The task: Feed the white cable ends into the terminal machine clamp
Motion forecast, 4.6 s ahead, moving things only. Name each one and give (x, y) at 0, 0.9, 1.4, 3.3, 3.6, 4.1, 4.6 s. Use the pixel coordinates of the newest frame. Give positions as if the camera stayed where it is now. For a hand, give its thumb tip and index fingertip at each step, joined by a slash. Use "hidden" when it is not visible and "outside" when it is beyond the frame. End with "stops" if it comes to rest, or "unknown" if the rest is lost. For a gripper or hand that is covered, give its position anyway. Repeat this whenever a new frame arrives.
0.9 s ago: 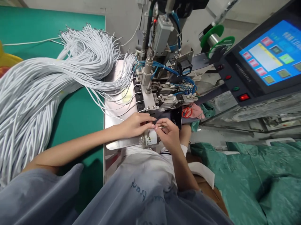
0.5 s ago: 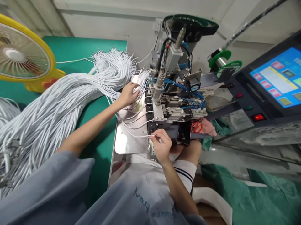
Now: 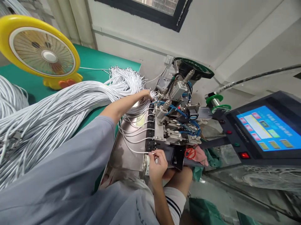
single white cable: (133, 151) (133, 152) (132, 152) (133, 152) (133, 151) (127, 151) (125, 158)
small bunch of white cables: hidden (136, 106) (136, 110) hidden (139, 84) (153, 99) (158, 113)
left hand: (152, 98)/(150, 97) (146, 105)/(147, 100) (145, 110)/(146, 110) unknown
right hand: (151, 152)/(151, 155) (151, 154)/(150, 157) (150, 155)/(150, 158) (147, 158)/(148, 160) (149, 157)/(149, 158) (140, 167)/(139, 170) (182, 126)/(178, 124)

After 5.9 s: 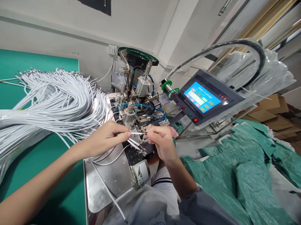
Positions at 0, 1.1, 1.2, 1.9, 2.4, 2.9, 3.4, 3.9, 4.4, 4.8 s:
small bunch of white cables: (132, 137) (126, 139) (125, 139) (124, 135) (129, 137) (133, 138) (134, 138) (134, 138) (133, 133) (132, 131)
left hand: (131, 134)/(115, 139) (128, 133)/(111, 136) (128, 132)/(110, 135) (126, 130)/(113, 139) (132, 132)/(132, 133) (132, 135)/(133, 136) (132, 135)/(134, 137) (133, 135)/(134, 136) (133, 130)/(134, 132) (133, 131)/(132, 134)
right hand: (147, 132)/(149, 142) (143, 129)/(150, 138) (143, 129)/(149, 138) (142, 130)/(139, 129) (142, 130)/(140, 132) (145, 131)/(141, 135) (146, 132)/(142, 135) (149, 134)/(143, 135) (143, 130)/(142, 125) (139, 129)/(141, 128)

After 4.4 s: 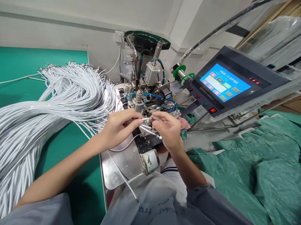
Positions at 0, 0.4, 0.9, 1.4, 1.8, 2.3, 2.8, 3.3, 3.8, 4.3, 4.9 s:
small bunch of white cables: (142, 123) (140, 121) (140, 122) (139, 122) (139, 122) (139, 122) (137, 119) (138, 121) (138, 123) (137, 122) (135, 122)
left hand: (141, 120)/(142, 122) (142, 121)/(140, 124) (141, 121)/(134, 127) (140, 120)/(132, 128) (140, 121)/(132, 128) (140, 120)/(131, 128) (138, 116)/(125, 126) (141, 121)/(135, 126) (140, 120)/(127, 127) stops
right hand: (152, 120)/(151, 115) (148, 119)/(150, 118) (149, 119)/(148, 119) (149, 117)/(149, 117) (149, 117)/(148, 117) (149, 117)/(149, 117) (155, 116)/(152, 116) (157, 116)/(156, 115) (155, 116)/(154, 116) stops

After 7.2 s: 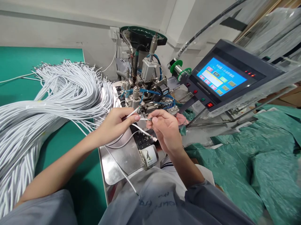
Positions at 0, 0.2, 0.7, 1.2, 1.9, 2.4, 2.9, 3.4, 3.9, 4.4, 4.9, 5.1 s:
left hand: (140, 116)/(128, 125) (140, 116)/(128, 125) (139, 116)/(129, 124) (139, 122)/(135, 124) (139, 120)/(135, 121) (138, 121)/(137, 121) (139, 121)/(138, 122) (138, 119)/(139, 120) (139, 120)/(139, 121) (138, 118)/(138, 119) stops
right hand: (152, 118)/(152, 115) (152, 119)/(153, 115) (154, 116)/(155, 114) (154, 123)/(152, 122) (153, 123)/(153, 122) (155, 121)/(154, 121) (155, 121)/(153, 121) (155, 120)/(154, 120) (148, 116)/(145, 119) (148, 114)/(145, 114) stops

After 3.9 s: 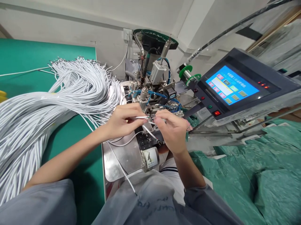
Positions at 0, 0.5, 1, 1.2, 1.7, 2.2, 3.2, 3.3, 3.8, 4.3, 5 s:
left hand: (146, 120)/(146, 122) (146, 119)/(145, 120) (147, 118)/(145, 120) (147, 118)/(145, 121) (144, 111)/(141, 116) (148, 118)/(143, 122) (148, 120)/(141, 128) (148, 121)/(142, 127) (147, 121)/(143, 127) (147, 121)/(146, 126) (148, 120)/(148, 126)
right hand: (156, 118)/(153, 120) (155, 116)/(153, 115) (154, 114)/(153, 114) (155, 115)/(153, 115) (163, 125)/(161, 122) (164, 123)/(164, 121) (166, 126)/(167, 125) (166, 126)/(166, 125) (167, 124)/(166, 122) (166, 122)/(165, 121) (170, 120)/(169, 117)

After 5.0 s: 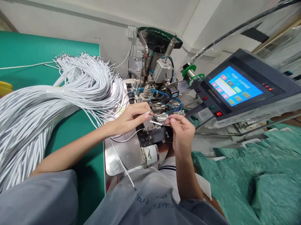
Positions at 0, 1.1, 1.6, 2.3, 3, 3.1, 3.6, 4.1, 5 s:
small bunch of white cables: (148, 117) (150, 122) (151, 122) (152, 122) (154, 123) (155, 125) (117, 37) (112, 101) hidden
left hand: (151, 116)/(151, 123) (153, 121)/(153, 124) (153, 121)/(154, 123) (154, 120)/(153, 122) (156, 122)/(156, 124) (157, 124)/(157, 125) (136, 45)/(134, 63) (115, 110)/(119, 97) (121, 96)/(120, 91)
right hand: (172, 118)/(171, 115) (162, 117)/(161, 117) (161, 120)/(161, 119) (161, 117)/(161, 117) (161, 121)/(162, 120) (161, 121)/(162, 120) (158, 139)/(154, 137) (147, 145)/(142, 143) (146, 146)/(142, 145)

